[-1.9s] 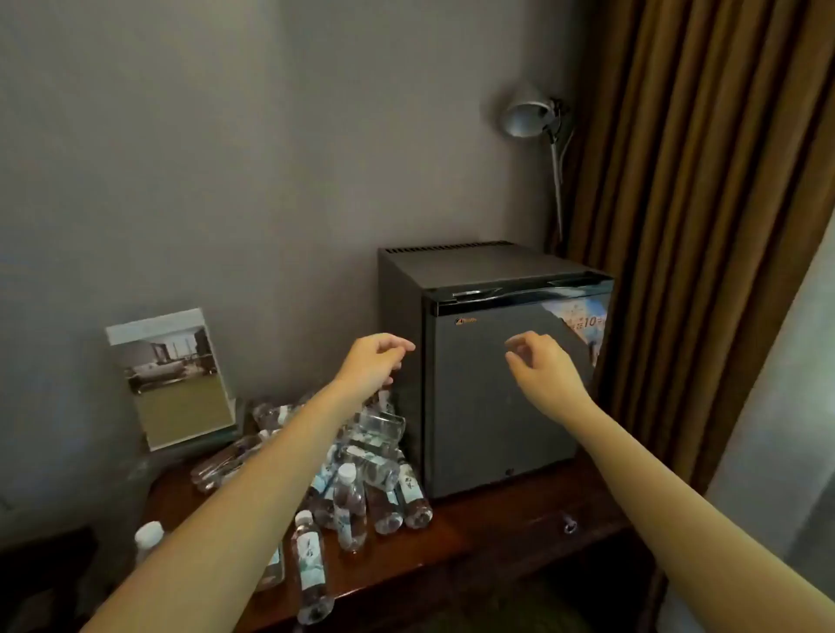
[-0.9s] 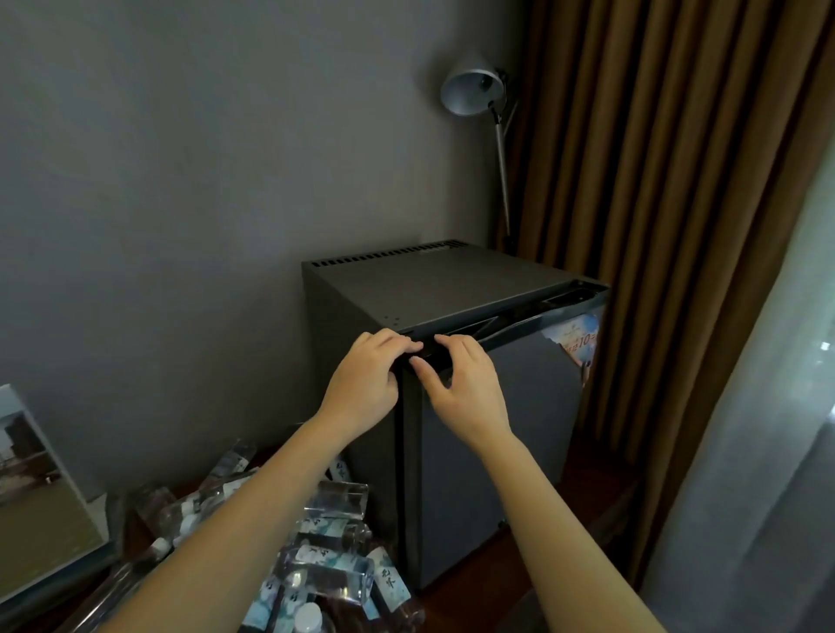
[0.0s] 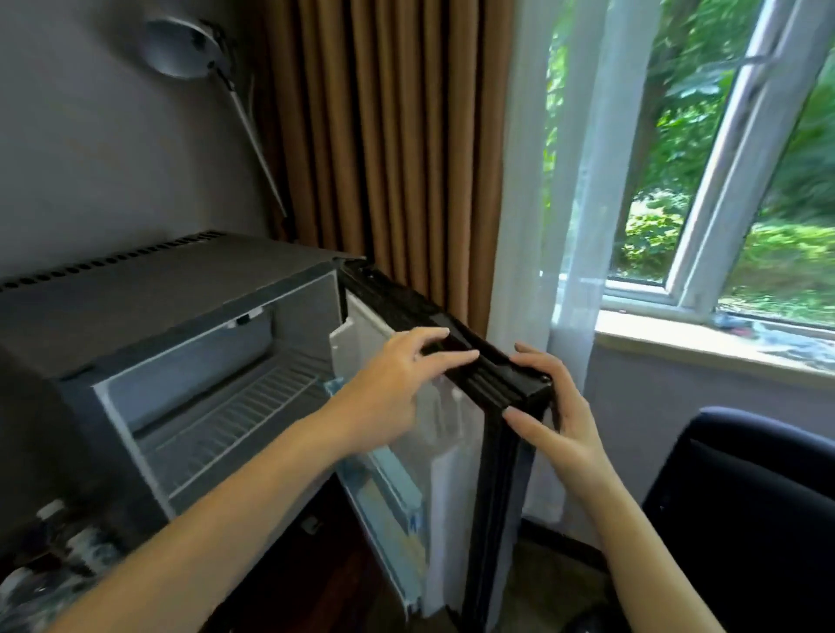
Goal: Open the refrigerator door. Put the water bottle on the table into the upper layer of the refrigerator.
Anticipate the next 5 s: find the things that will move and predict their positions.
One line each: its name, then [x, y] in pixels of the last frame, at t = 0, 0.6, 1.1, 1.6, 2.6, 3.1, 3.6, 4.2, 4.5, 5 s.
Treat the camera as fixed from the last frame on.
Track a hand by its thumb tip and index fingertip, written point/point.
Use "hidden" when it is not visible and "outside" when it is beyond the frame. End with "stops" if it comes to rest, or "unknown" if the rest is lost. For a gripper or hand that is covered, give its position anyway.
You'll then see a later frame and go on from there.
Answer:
mini fridge door: [424, 457] [460, 392] [457, 366] [457, 357] [416, 328] stops
clear water bottle with white cap: outside outside outside outside outside outside outside outside outside [291, 579]
left hand: [402, 380]/[474, 341] [483, 324]/[504, 268] [429, 300]/[446, 253] [433, 291]/[448, 245] outside outside outside outside outside [285, 575]/[218, 601]
right hand: [501, 413]/[504, 359] [596, 336]/[616, 287] [591, 295]/[585, 250] [550, 324]/[534, 267] [114, 604]/[83, 598] outside outside outside outside [277, 585]/[267, 570]

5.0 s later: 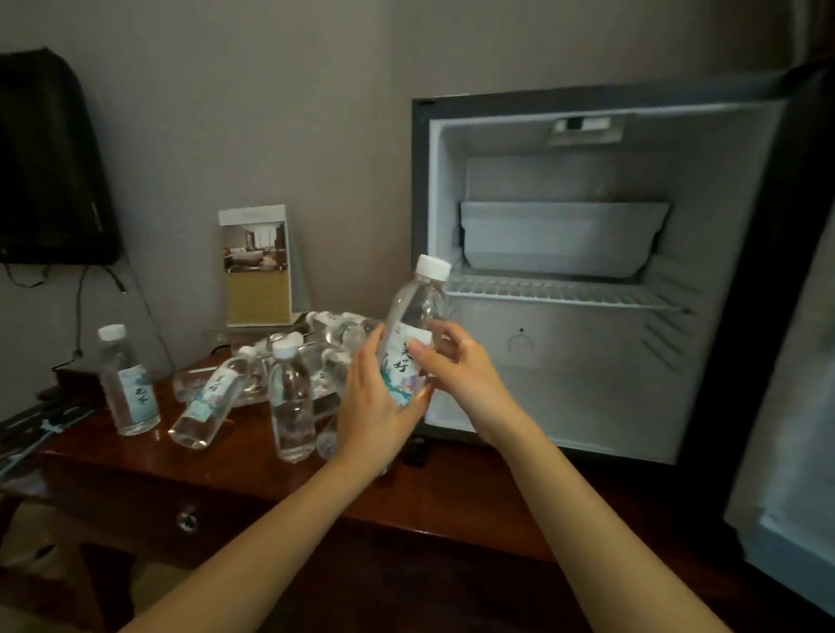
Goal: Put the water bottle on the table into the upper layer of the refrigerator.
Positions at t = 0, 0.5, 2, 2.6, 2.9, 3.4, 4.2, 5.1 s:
clear water bottle with white cap: [408, 342] [599, 243] [646, 231] stops
left hand: [432, 383]/[379, 323] [609, 305]/[556, 239] [637, 272]/[638, 265] [627, 278]/[625, 267] [584, 275]/[592, 235] [390, 297]/[414, 282] [312, 376]/[274, 362] [304, 370]/[298, 356]
right hand: [405, 347]/[410, 330] [597, 255]/[598, 225] [638, 270]/[644, 260] [628, 272]/[635, 267] [639, 272]/[648, 261] [461, 327]/[447, 324] [351, 400]/[336, 401] [316, 395]/[297, 365]

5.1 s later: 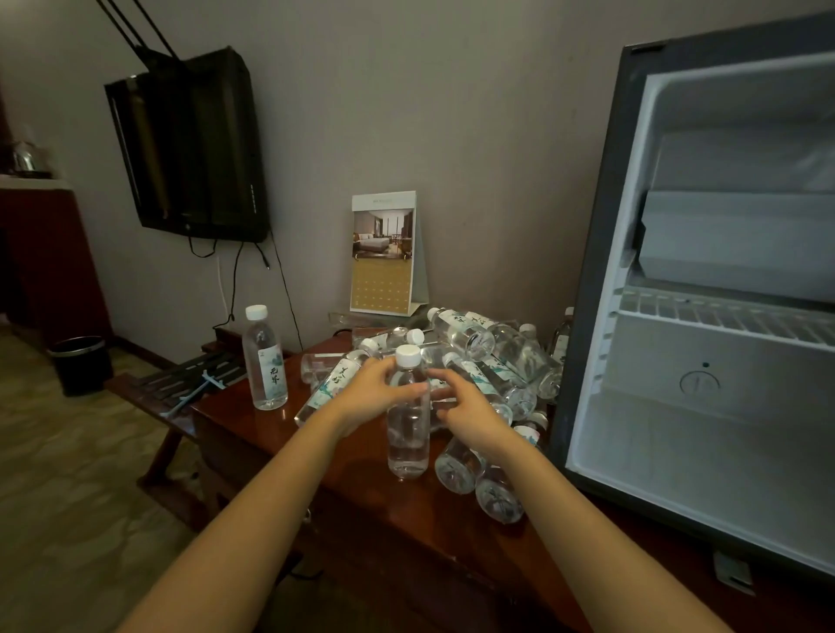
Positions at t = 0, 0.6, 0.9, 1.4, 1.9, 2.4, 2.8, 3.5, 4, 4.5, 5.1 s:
clear water bottle with white cap: [334, 382] [334, 382] [334, 382] [334, 382] [338, 385] [308, 402] [367, 322] outside outside outside outside
left hand: [434, 384]/[426, 364] [396, 387]/[416, 357] [388, 385]/[406, 365] [316, 395]/[305, 378] [329, 412]/[312, 394] [331, 458]/[317, 411] [375, 375]/[355, 340] outside outside outside outside
right hand: [442, 413]/[424, 374] [400, 387]/[408, 356] [391, 389]/[412, 360] [381, 343]/[380, 322] [333, 402]/[359, 399] [286, 444]/[318, 398] [329, 373]/[373, 321] outside outside outside outside

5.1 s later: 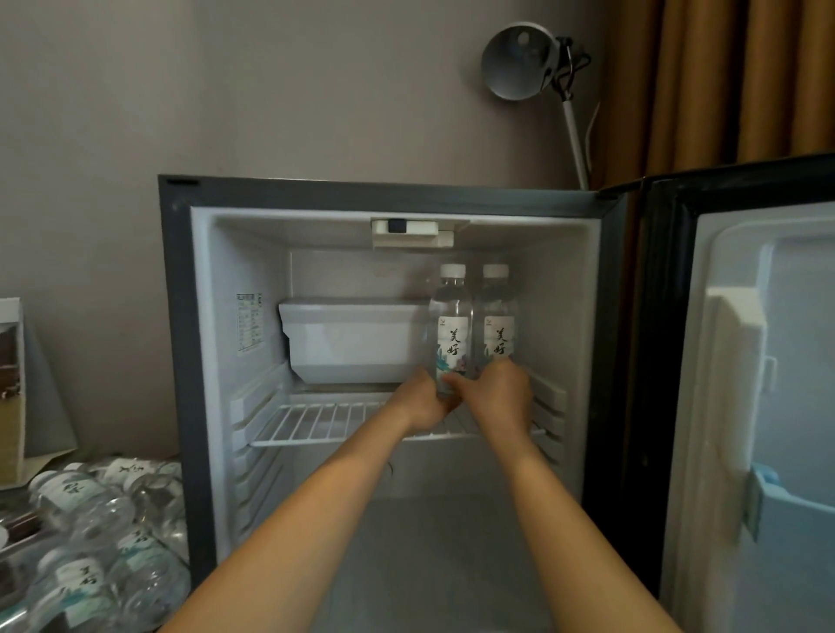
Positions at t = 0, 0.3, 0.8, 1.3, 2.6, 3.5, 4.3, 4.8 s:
clear water bottle with white cap: [75, 619] [75, 619] [75, 619] [75, 619] [64, 580] [388, 343] [400, 332] [401, 336]
left hand: [462, 396]/[460, 378] [428, 401]/[421, 371] [87, 520]/[112, 493] outside outside/[75, 584] [389, 405]/[375, 340] [396, 380]/[393, 347] [371, 389]/[373, 353]
right hand: [443, 373]/[471, 392] [444, 367]/[444, 374] [187, 522]/[167, 563] [131, 622]/[140, 609] outside/[91, 531] [393, 387]/[412, 324] [401, 375]/[416, 396] [412, 370]/[416, 375]

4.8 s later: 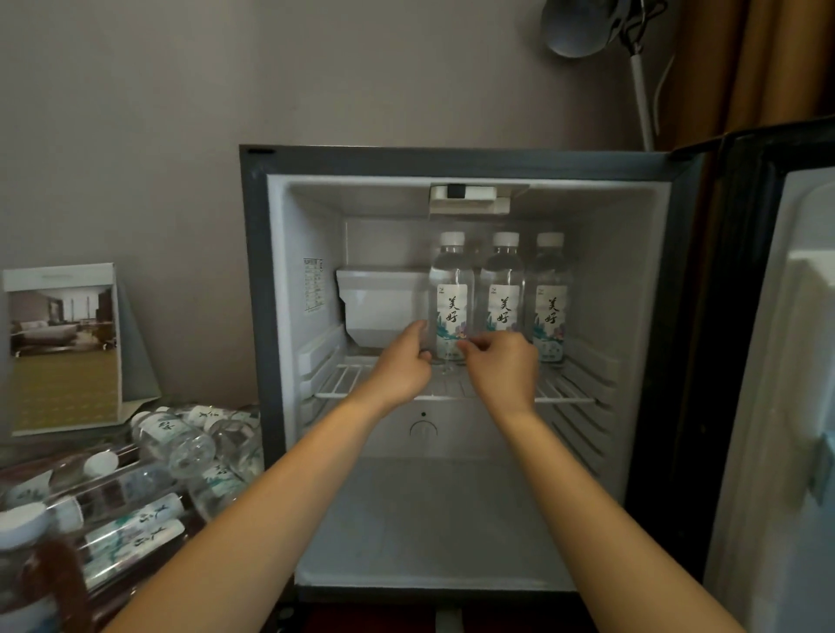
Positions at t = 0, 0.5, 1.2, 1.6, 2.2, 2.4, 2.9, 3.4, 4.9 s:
clear water bottle with white cap: [133, 553] [133, 553] [133, 553] [133, 553] [133, 553] [133, 553] [128, 556] [15, 611] [262, 324]
left hand: [423, 353]/[425, 319] [231, 480]/[285, 447] [180, 619]/[198, 562] outside/[185, 558] outside outside [77, 571]/[95, 564] [32, 580]/[11, 556] [293, 422]/[215, 313]
right hand: [463, 336]/[466, 341] [335, 443]/[326, 455] [228, 604]/[255, 594] [212, 608]/[247, 574] [109, 622]/[118, 603] [116, 604]/[109, 581] [139, 577]/[132, 541] [126, 580]/[130, 531] [228, 392]/[265, 296]

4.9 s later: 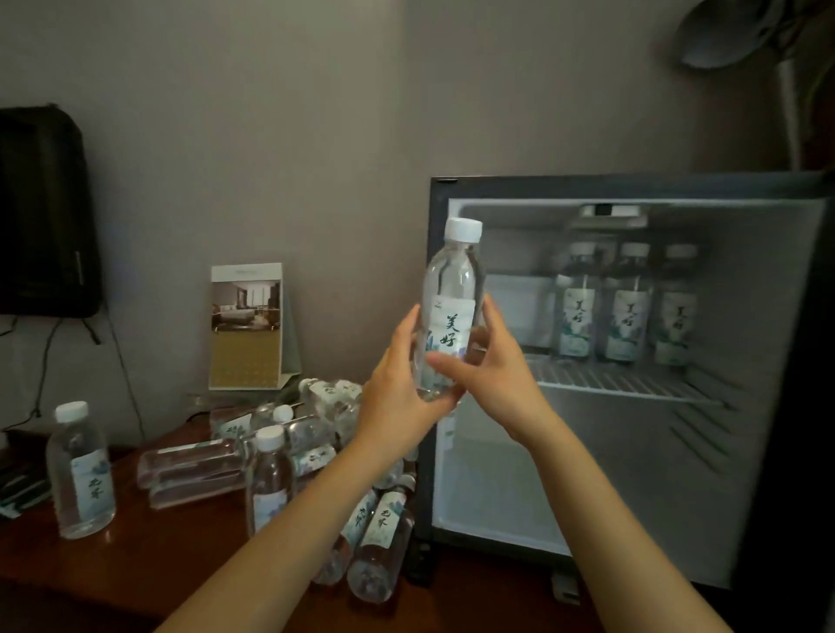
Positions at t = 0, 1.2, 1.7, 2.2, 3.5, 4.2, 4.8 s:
clear water bottle with white cap: [449, 311] [532, 302] [533, 303] [533, 307] [533, 307] [533, 307] hidden
clear water bottle with white cap: [311, 462] [311, 462] [311, 462] [311, 462] [308, 463] [224, 485] [190, 483]
left hand: [472, 384]/[419, 301] [546, 343]/[518, 327] [541, 359]/[523, 332] [419, 378]/[431, 369] [258, 490]/[259, 462] [230, 492]/[223, 468] [194, 482]/[185, 458]
right hand: [430, 357]/[452, 290] [543, 329]/[544, 341] [551, 339]/[549, 335] [470, 345]/[456, 366] [326, 455]/[318, 467] [312, 465]/[307, 468] [315, 469]/[309, 480]

